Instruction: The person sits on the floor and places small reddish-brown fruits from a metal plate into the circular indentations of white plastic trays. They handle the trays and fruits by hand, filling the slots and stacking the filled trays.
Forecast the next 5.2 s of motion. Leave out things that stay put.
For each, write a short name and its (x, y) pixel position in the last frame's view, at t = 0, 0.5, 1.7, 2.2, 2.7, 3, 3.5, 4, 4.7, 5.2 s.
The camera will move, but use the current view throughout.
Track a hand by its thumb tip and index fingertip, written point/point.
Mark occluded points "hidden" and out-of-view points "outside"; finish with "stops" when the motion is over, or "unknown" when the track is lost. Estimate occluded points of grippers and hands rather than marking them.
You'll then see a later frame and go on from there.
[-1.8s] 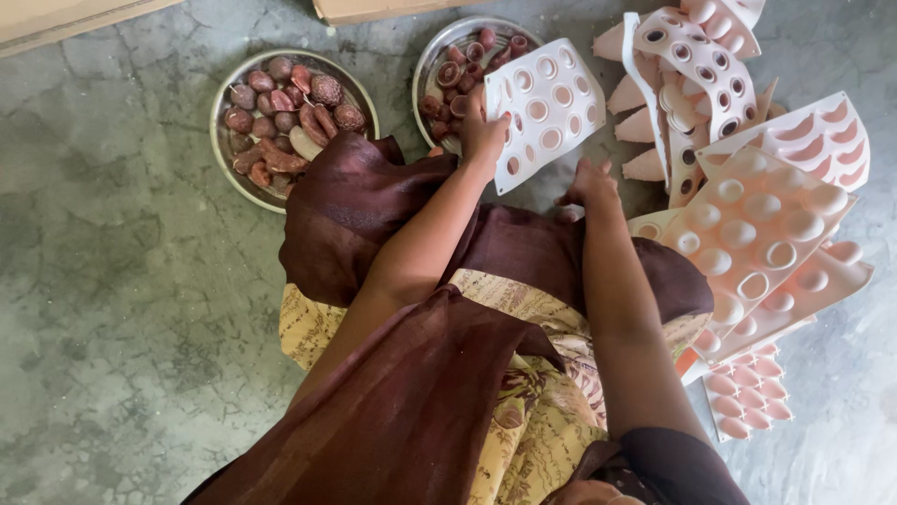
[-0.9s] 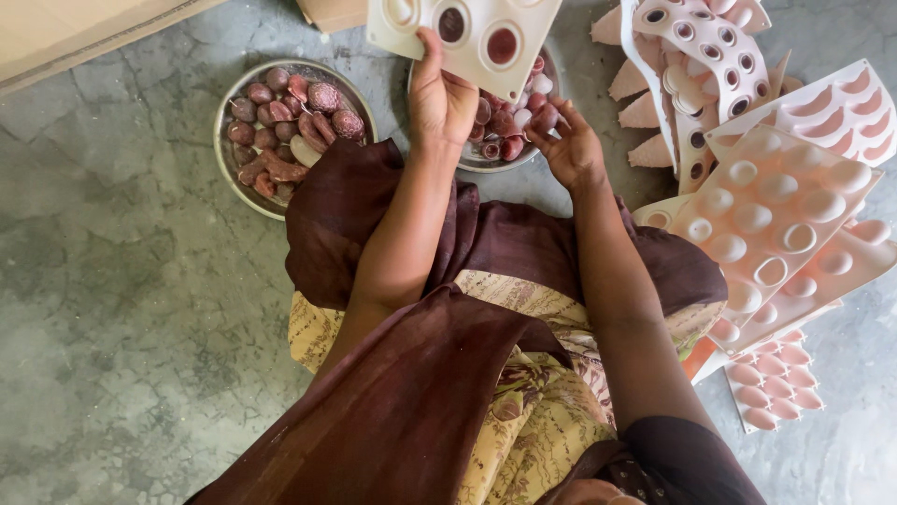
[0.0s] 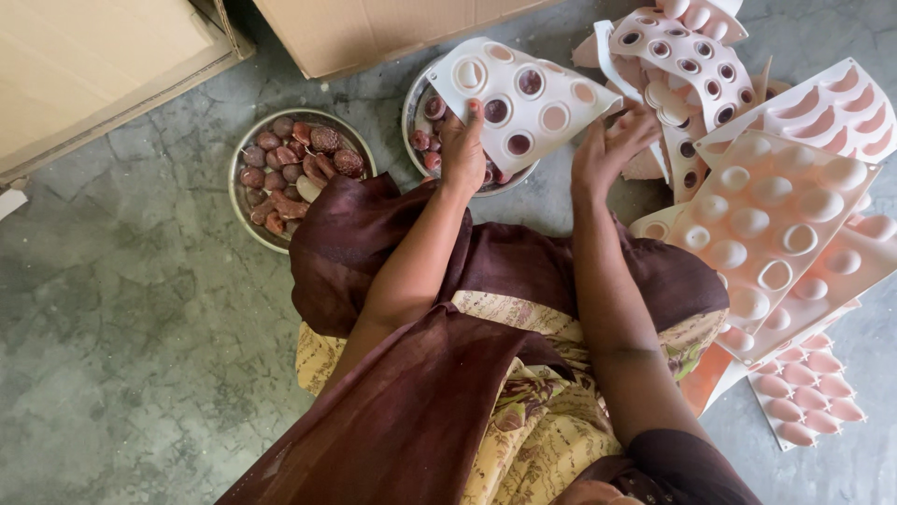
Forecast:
white silicone mold with egg-shaped cavities: (521, 98) (553, 121) (528, 140) (549, 124) (546, 124) (536, 128) (533, 133) (524, 126) (396, 47) (457, 77)
dark reddish-brown molded piece: (495, 111) hidden (520, 150) (542, 130) (537, 140) (530, 144) (542, 147) (542, 135) (558, 127) hidden
red molded piece: (519, 143) hidden (513, 187) (521, 168) (523, 174) (516, 178) (525, 182) (517, 175) (441, 81) (488, 100)
dark maroon molded cup: (528, 81) hidden hidden hidden hidden hidden hidden hidden hidden (467, 45)
left hand: (478, 103)/(493, 94) (527, 130)/(522, 114) (507, 121)/(520, 120) (526, 119)/(532, 132) (547, 154)/(543, 140) (536, 162)/(534, 143) (541, 170)/(520, 168) (532, 156)/(516, 156) (412, 81)/(420, 74) (463, 92)/(472, 85)
right hand: (605, 125)/(619, 106) (532, 143)/(558, 94) (542, 130)/(547, 98) (566, 115)/(602, 92) (555, 129)/(549, 121) (527, 147)/(532, 120) (551, 133)/(541, 122) (520, 151)/(528, 117) (594, 116)/(562, 119) (552, 112)/(527, 119)

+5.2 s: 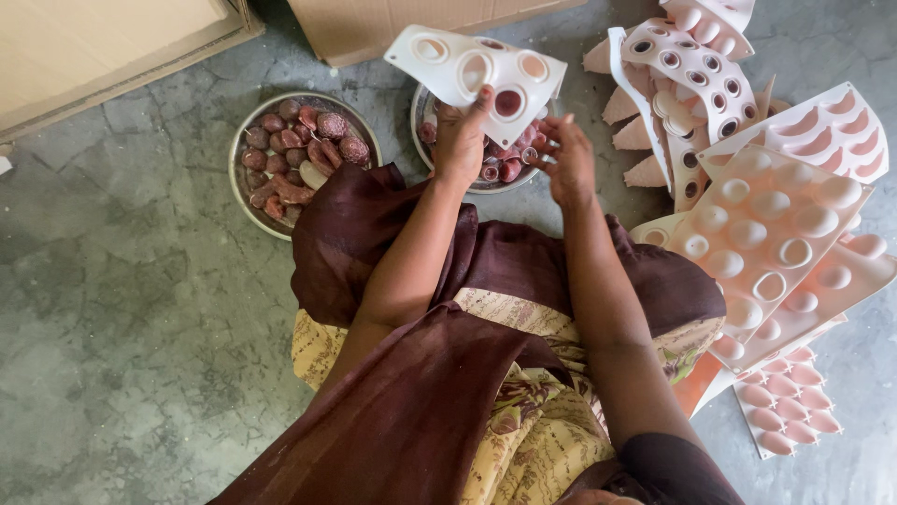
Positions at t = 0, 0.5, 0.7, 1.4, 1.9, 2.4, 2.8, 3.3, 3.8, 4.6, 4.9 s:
white silicone mold with egg-shaped cavities: (479, 77) (525, 89) (530, 92) (510, 98) (521, 105) (507, 87) (495, 62) (591, 97) (578, 101) (527, 113) (514, 113)
red molded piece: (509, 102) (550, 125) (548, 127) (526, 137) (537, 137) (508, 169) hidden hidden hidden hidden hidden
dark maroon molded cup: (492, 45) (538, 65) (541, 70) (528, 80) (524, 88) (517, 59) (526, 48) (567, 103) (552, 123) (533, 130) (528, 133)
left hand: (485, 93)/(494, 85) (545, 125)/(541, 117) (540, 120)/(540, 124) (506, 118)/(518, 101) (530, 125)/(528, 123) (514, 100)/(506, 82) (488, 94)/(495, 75) (536, 149)/(539, 118) (530, 130)/(532, 111) (522, 122)/(521, 112) (513, 112)/(513, 102)
right hand: (570, 117)/(542, 122) (555, 123)/(549, 119) (557, 124)/(555, 121) (559, 136)/(548, 119) (565, 119)/(541, 132) (546, 146)/(530, 138) (535, 140)/(521, 127) (677, 113)/(641, 76) (667, 108)/(661, 91) (545, 140)/(559, 114) (547, 139)/(551, 122)

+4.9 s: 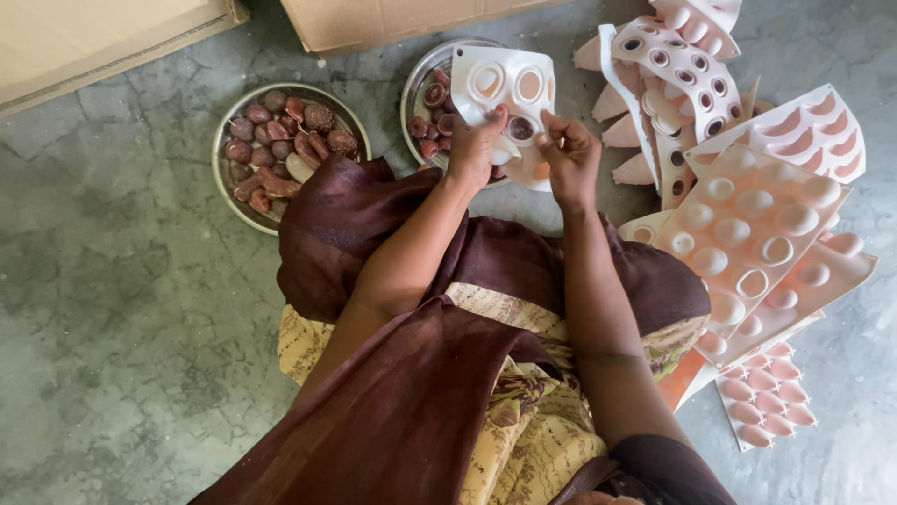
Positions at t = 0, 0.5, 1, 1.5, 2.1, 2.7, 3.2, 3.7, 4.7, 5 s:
white silicone mold with egg-shaped cavities: (507, 108) (514, 118) (524, 112) (531, 132) (524, 140) (552, 112) (607, 90) (534, 83) (539, 98) (536, 103)
dark maroon molded cup: (520, 129) (526, 150) (541, 138) (551, 148) (552, 162) hidden hidden (552, 115) (535, 141) (538, 154)
left hand: (505, 108)/(506, 97) (508, 122)/(519, 110) (527, 131)/(527, 112) (535, 140)/(534, 128) (526, 142)/(540, 129) (508, 103)/(543, 96) (551, 200)/(567, 135) (517, 124)/(517, 111) (512, 122)/(515, 118) (515, 129)/(523, 123)
right hand: (539, 135)/(543, 118) (555, 155)/(556, 137) (557, 120)/(551, 106) (574, 123)/(568, 140) (572, 128)/(567, 140) (601, 117)/(595, 115) (631, 121)/(641, 121) (542, 130)/(577, 103) (505, 155)/(549, 117) (507, 176)/(557, 127)

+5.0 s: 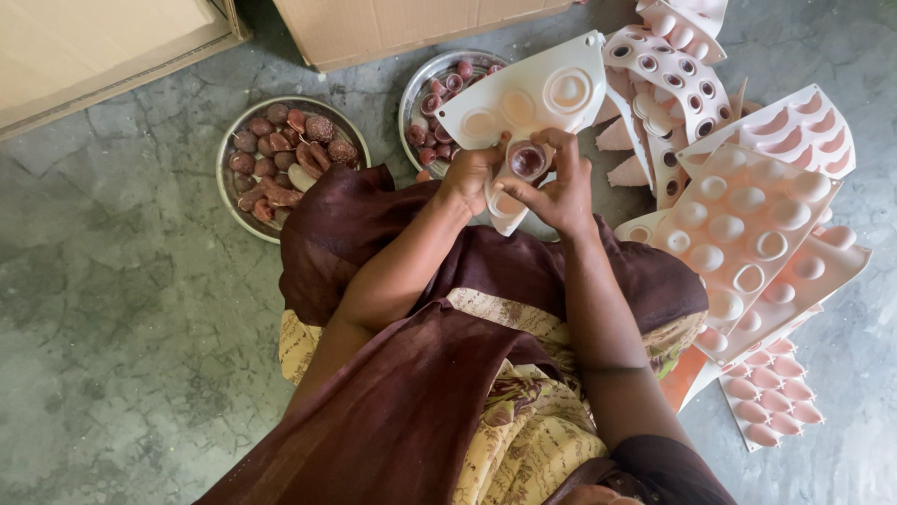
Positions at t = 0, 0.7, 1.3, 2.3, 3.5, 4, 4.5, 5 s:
white silicone mold with egg-shaped cavities: (523, 112) (412, 73) (483, 95) (532, 120) (547, 146) (506, 116) (519, 119) (524, 108)
dark maroon molded cup: (527, 161) (544, 149) hidden hidden hidden hidden hidden hidden
left hand: (504, 138)/(512, 132) (375, 89)/(395, 45) (416, 90)/(439, 65) (487, 120)/(484, 95) (504, 149)/(514, 134) (458, 113)/(462, 96) (467, 113)/(470, 92) (469, 119)/(475, 97)
right hand: (497, 184)/(543, 134) (558, 125)/(546, 129) (580, 131)/(532, 112) (595, 158)/(583, 135) (557, 140)/(570, 124) (551, 147)/(559, 119) (566, 149)/(583, 92) (543, 153)/(597, 82)

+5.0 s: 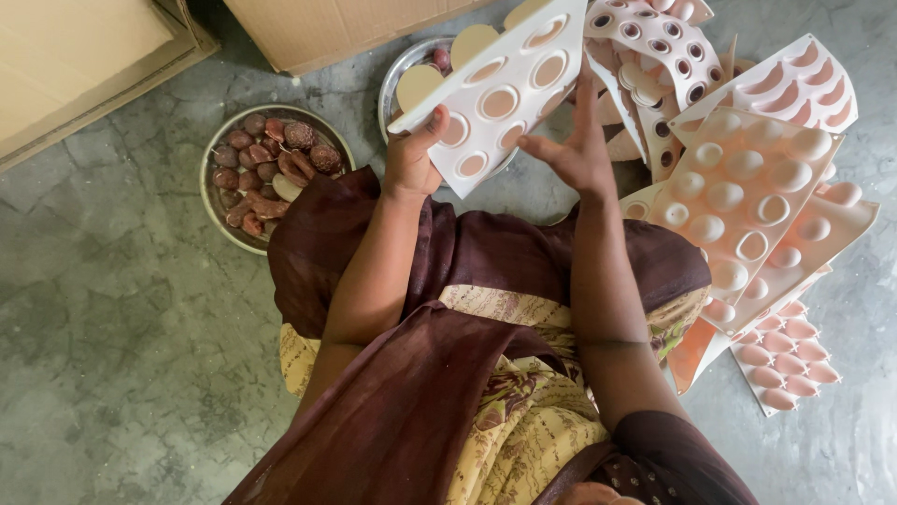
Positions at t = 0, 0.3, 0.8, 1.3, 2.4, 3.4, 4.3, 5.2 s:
white silicone mold with egg-shaped cavities: (498, 95) (517, 101) (487, 100) (441, 92) (447, 92) (700, 84) outside (791, 246)
white silicone mold with cone-shaped cavities: (611, 91) (611, 91) (611, 91) (611, 91) (611, 91) (611, 91) (611, 91) (615, 66)
left hand: (441, 113)/(445, 89) (460, 118)/(465, 94) (418, 91)/(444, 68) (354, 79)/(401, 50) (358, 76)/(395, 48) (520, 164)/(520, 119) (528, 180)/(535, 152) (527, 191)/(532, 161)
right hand: (523, 140)/(573, 59) (510, 127)/(604, 57) (525, 131)/(595, 46) (531, 131)/(531, 106) (540, 122)/(551, 95) (811, 133)/(869, 137) outside (599, 144)/(619, 100)

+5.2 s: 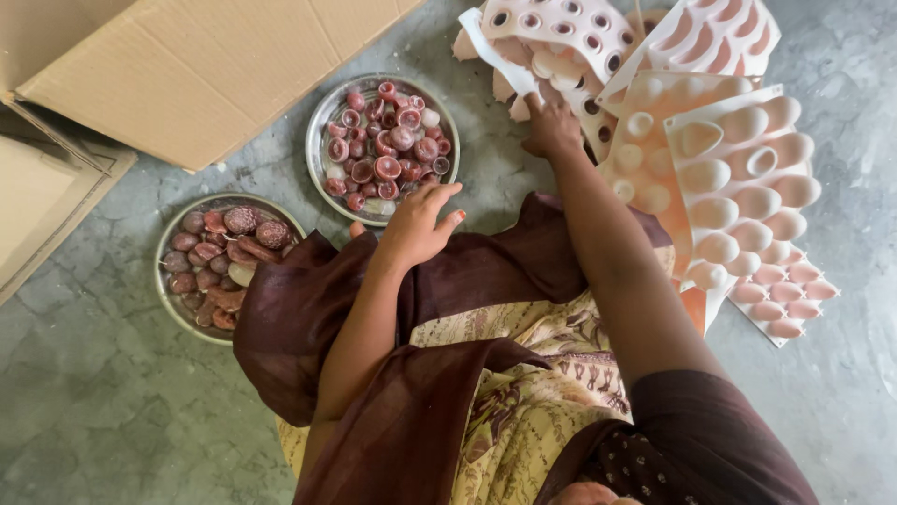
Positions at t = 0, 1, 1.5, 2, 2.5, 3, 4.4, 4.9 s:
white silicone mold with dark-filled round cavities: (561, 28) (561, 28) (546, 26) (508, 53) (499, 78) (510, 82) (313, 221) (369, 223)
white silicone mold with cone-shaped cavities: (505, 70) (515, 91) (477, 99) stops
left hand: (460, 215)/(456, 185) (469, 230)/(464, 201) (467, 230)/(463, 202) (500, 241)/(501, 214) (493, 212)/(495, 176) (524, 143)/(515, 124) (340, 204)/(364, 175) (389, 214)/(400, 185)
right hand: (526, 136)/(531, 89) (543, 113)/(549, 102) (569, 56)/(585, 52) (575, 40)/(587, 51) (570, 51)/(582, 61) (567, 63)/(576, 67) (400, 223)/(398, 212) (442, 137)/(425, 119)

